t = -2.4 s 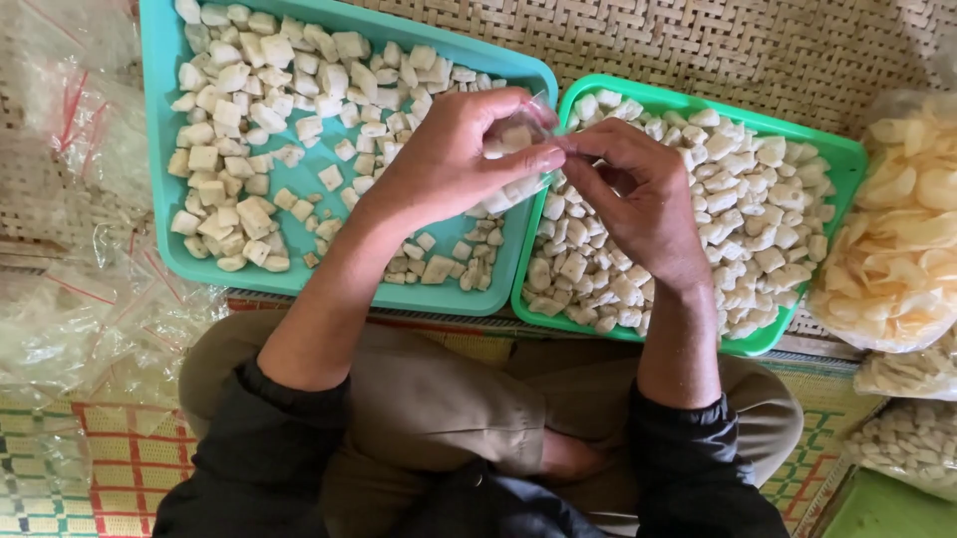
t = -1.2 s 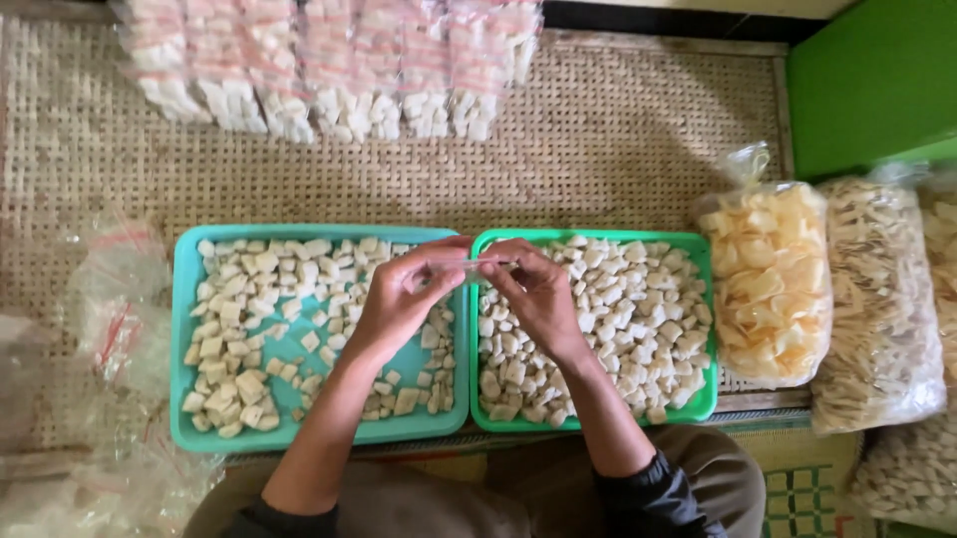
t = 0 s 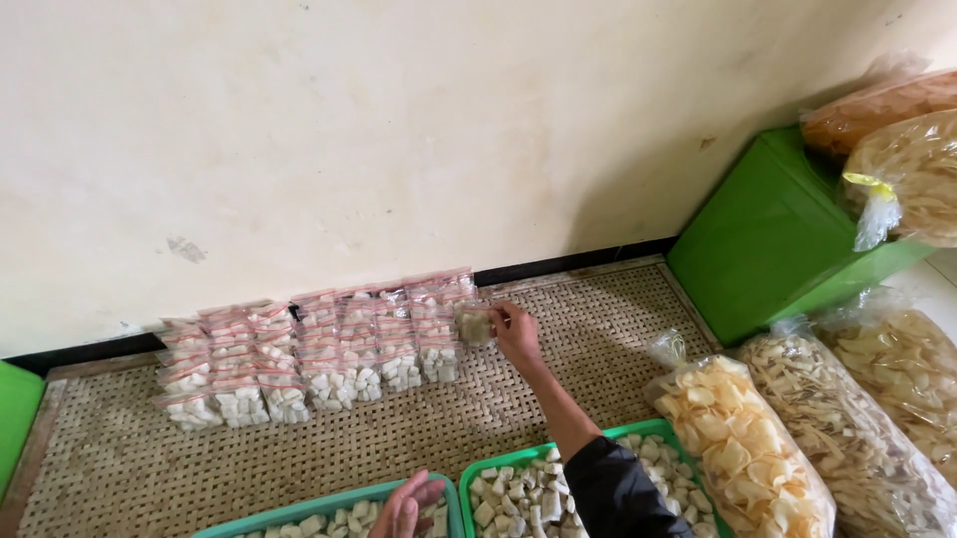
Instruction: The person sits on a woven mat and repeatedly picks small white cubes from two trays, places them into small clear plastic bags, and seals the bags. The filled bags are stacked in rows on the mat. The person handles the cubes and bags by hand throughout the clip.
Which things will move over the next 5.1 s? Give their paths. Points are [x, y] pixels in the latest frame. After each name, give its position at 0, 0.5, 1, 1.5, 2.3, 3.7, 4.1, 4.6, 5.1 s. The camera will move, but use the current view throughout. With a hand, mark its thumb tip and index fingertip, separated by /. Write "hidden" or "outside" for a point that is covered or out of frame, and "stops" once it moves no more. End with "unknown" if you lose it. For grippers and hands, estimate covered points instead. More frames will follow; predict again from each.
clear zip bag full of white cubes: [474, 324] [469, 319] [470, 315] [471, 319] [447, 338] stops
left hand: [411, 491]/[424, 473] [420, 487]/[431, 471] [428, 494]/[434, 475] [432, 492]/[437, 475] [401, 536]/[402, 532] outside outside outside outside
right hand: [490, 314]/[488, 313] [474, 308]/[472, 304] [467, 328]/[478, 298] [465, 336]/[483, 297] outside outside outside outside outside

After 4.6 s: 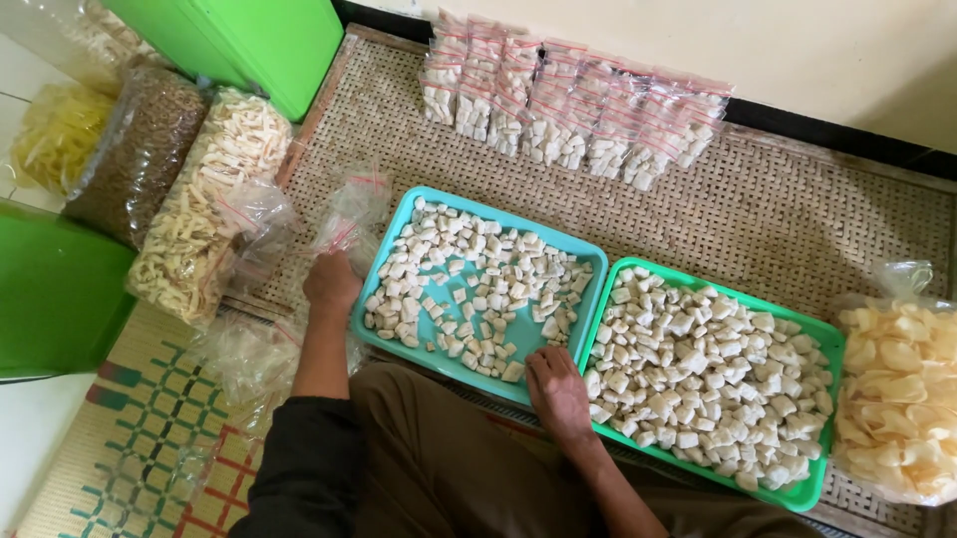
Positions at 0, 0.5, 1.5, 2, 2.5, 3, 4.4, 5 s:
small clear zip bag with red strip: hidden hidden [358, 208] [572, 326] [586, 317] [558, 327] [573, 345] [550, 335]
left hand: [349, 270]/[346, 265] [359, 283]/[353, 271] [362, 225]/[364, 219] [567, 315]/[579, 295] [558, 325]/[580, 279] [529, 293]/[540, 270] [567, 343]/[570, 332] [538, 343]/[561, 326]
right hand: [527, 366]/[528, 366] [526, 364]/[527, 365] [520, 367]/[522, 361] [610, 329]/[611, 312] [617, 340]/[615, 333] [581, 354]/[583, 345] [567, 350]/[572, 356] [564, 367]/[557, 329]

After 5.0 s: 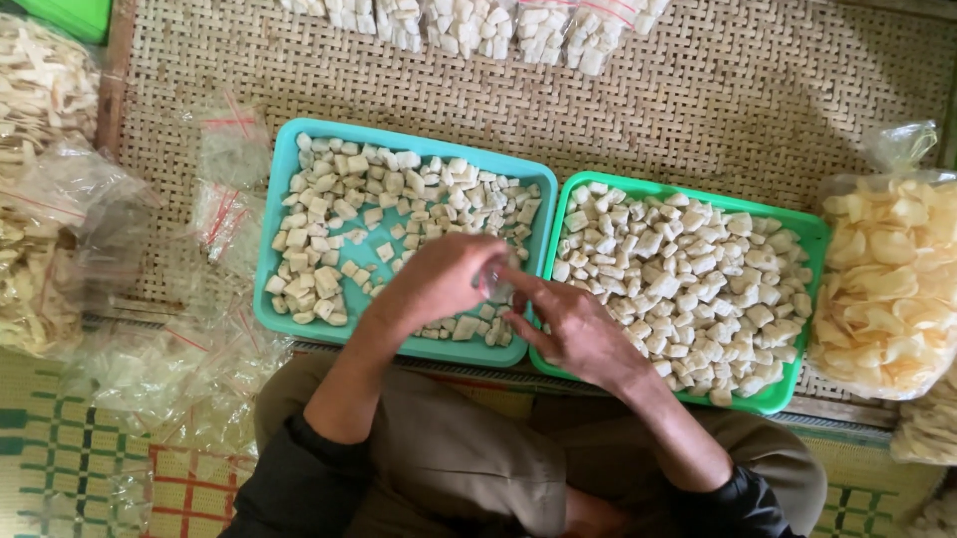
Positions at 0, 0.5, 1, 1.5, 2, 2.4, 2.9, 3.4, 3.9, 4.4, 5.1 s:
small clear zip bag with red strip: [495, 278] [408, 195] [429, 213] [508, 295] [437, 222] [425, 215] [471, 235] [434, 209] [449, 238] [493, 283] [511, 325]
small white cube: hidden hidden [497, 230] [510, 287] hidden hidden hidden hidden [436, 269] [460, 303] [492, 346]
small white cube: hidden hidden hidden hidden hidden hidden hidden hidden hidden [528, 274] [512, 326]
left hand: [485, 285]/[508, 261] [444, 200]/[424, 188] [454, 224]/[445, 203] [534, 334]/[548, 301] [475, 218]/[490, 179] [453, 191]/[455, 177] [505, 242]/[513, 226] [466, 196]/[472, 176] [433, 187]/[486, 221] [477, 270]/[529, 268] [522, 256]/[555, 316]
right hand: [514, 315]/[499, 276] [464, 214]/[469, 197] [495, 239]/[505, 232] [518, 291]/[517, 277] [464, 318]/[457, 296] [418, 317]/[403, 303] [326, 314]/[281, 272] [420, 289]/[400, 292] [453, 292]/[455, 288] [521, 291]/[536, 276] [546, 330]/[538, 320]

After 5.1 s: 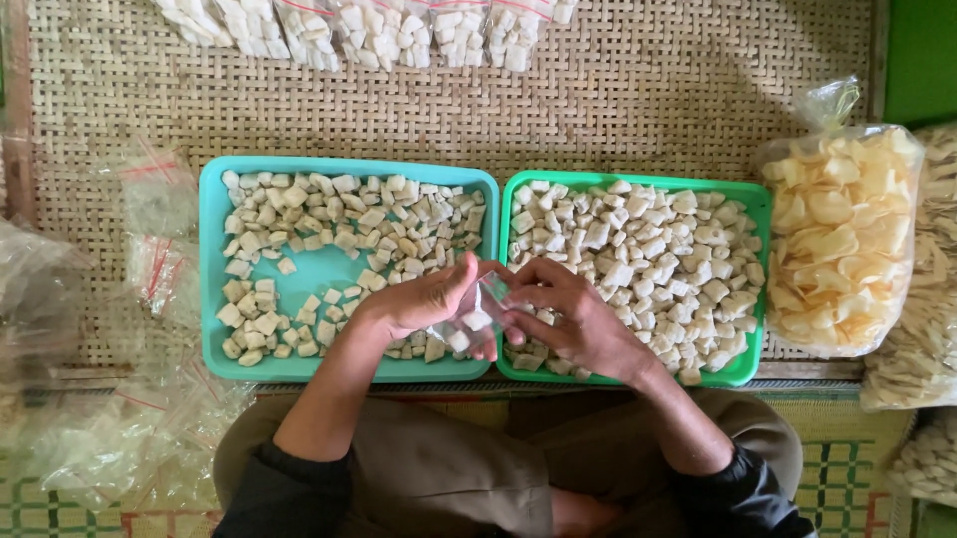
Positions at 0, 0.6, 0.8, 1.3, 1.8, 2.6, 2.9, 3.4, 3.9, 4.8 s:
small clear zip bag with red strip: [474, 317] [495, 284] [494, 284] [491, 279] [493, 265] [494, 271] [496, 271] [496, 279] [493, 260] [436, 219]
small white cube: [458, 341] [457, 315] [456, 306] [456, 286] [463, 278] [466, 286] [467, 289] [464, 295] [445, 275] [406, 237]
small white cube: [476, 318] [474, 286] [470, 283] [475, 285] [480, 259] [468, 266] [467, 269] [465, 278] [460, 269] [402, 219]
left hand: [471, 247]/[519, 302] [471, 267]/[486, 265] [471, 265]/[485, 262] [457, 265]/[483, 219] [461, 261]/[476, 212] [461, 255]/[482, 248] [465, 257]/[484, 251] [471, 257]/[490, 255] [474, 246]/[492, 247] [400, 186]/[425, 187]
right hand: [510, 316]/[500, 308] [509, 321]/[489, 306] [502, 333]/[481, 315] [500, 315]/[488, 310] [512, 298]/[488, 272] [504, 301]/[482, 271] [509, 307]/[485, 274] [505, 306]/[475, 284] [509, 301]/[490, 275] [436, 282]/[438, 274]

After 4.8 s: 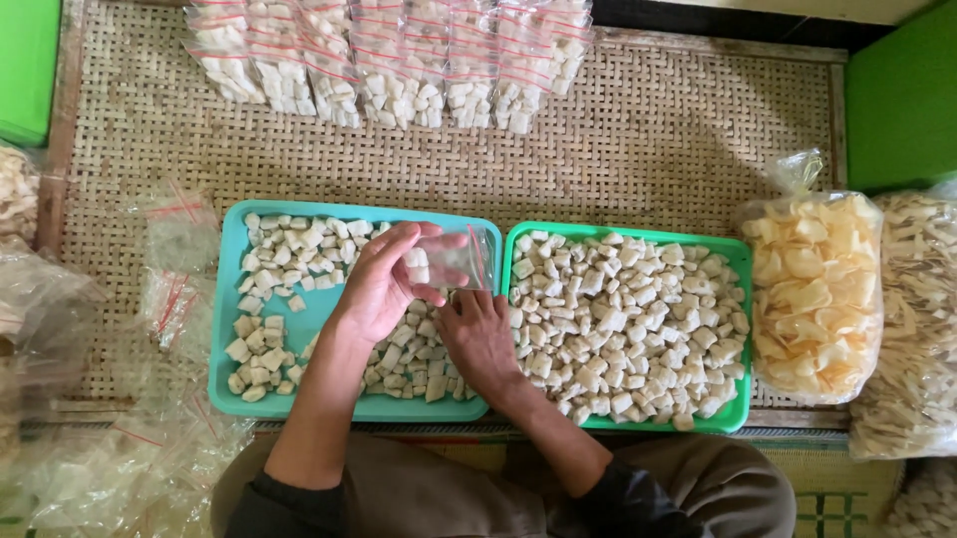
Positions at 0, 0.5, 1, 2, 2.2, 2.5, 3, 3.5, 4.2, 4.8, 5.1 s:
small clear zip bag with red strip: [447, 260] [454, 269] [488, 295] [494, 313] [500, 310] [503, 310] [495, 297] [502, 321] [493, 334] [498, 319] [504, 314]
small white cube: [419, 275] [423, 283] [456, 309] hidden hidden hidden hidden hidden hidden hidden hidden
small white cube: [416, 259] [420, 266] [456, 292] hidden hidden hidden hidden hidden hidden hidden hidden
small white cube: hidden hidden [533, 297] [505, 322] [504, 312] [505, 308] [503, 289] [499, 304] [485, 312] [499, 294] [494, 295]
left hand: [416, 230]/[438, 231] [414, 231]/[448, 237] [469, 267]/[493, 272] [509, 289]/[508, 287] [490, 267]/[513, 281] [497, 278]/[521, 278] [509, 307]/[517, 277] [512, 331]/[518, 308] [482, 290]/[491, 307] [488, 299]/[500, 301] [493, 308]/[498, 293]
right hand: [441, 318]/[442, 311] [450, 340]/[454, 323] [534, 312]/[549, 303] [511, 333]/[503, 308] [518, 309]/[509, 302] [510, 323]/[508, 305] [524, 297]/[536, 288] [513, 318]/[519, 308] [506, 322]/[503, 309] [506, 310]/[512, 300] [502, 311]/[511, 293]

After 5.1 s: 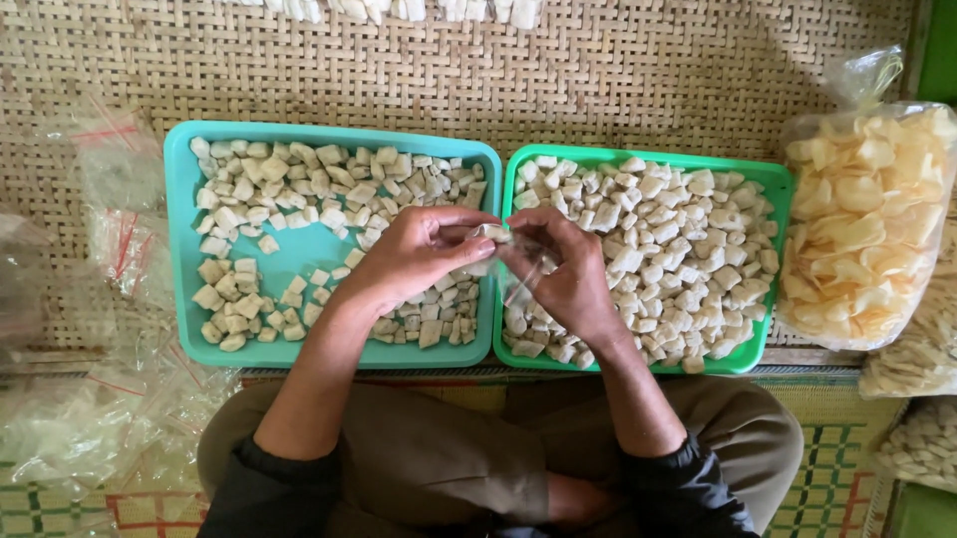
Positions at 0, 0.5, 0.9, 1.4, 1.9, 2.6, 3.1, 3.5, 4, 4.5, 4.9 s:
small clear zip bag with red strip: [507, 256] [505, 272] [502, 266] [504, 244] [506, 185] [501, 214] [429, 155] [419, 177] [446, 185] [487, 215] [490, 225]
small white cube: [495, 233] [490, 239] [476, 234] [467, 225] [466, 196] [455, 210] [416, 184] [381, 162] [404, 173] hidden hidden
small white cube: hidden hidden hidden hidden hidden hidden hidden hidden [463, 293] [542, 224] [507, 237]
left hand: [493, 251]/[500, 231] [504, 271]/[513, 244] [495, 266]/[503, 240] [504, 248]/[510, 232] [490, 210]/[504, 185] [489, 219]/[497, 209] [384, 146]/[399, 150] [366, 140]/[401, 149] [400, 159]/[421, 163] [461, 191]/[474, 191] [491, 219]/[492, 203]
right hand: [504, 251]/[515, 230] [504, 249]/[518, 251] [503, 252]/[495, 249] [530, 217]/[547, 202] [542, 216]/[560, 182] [547, 214]/[543, 221] [481, 288]/[474, 280] [456, 294]/[447, 282] [461, 311]/[458, 296] [538, 243]/[555, 226] [513, 263]/[522, 230]

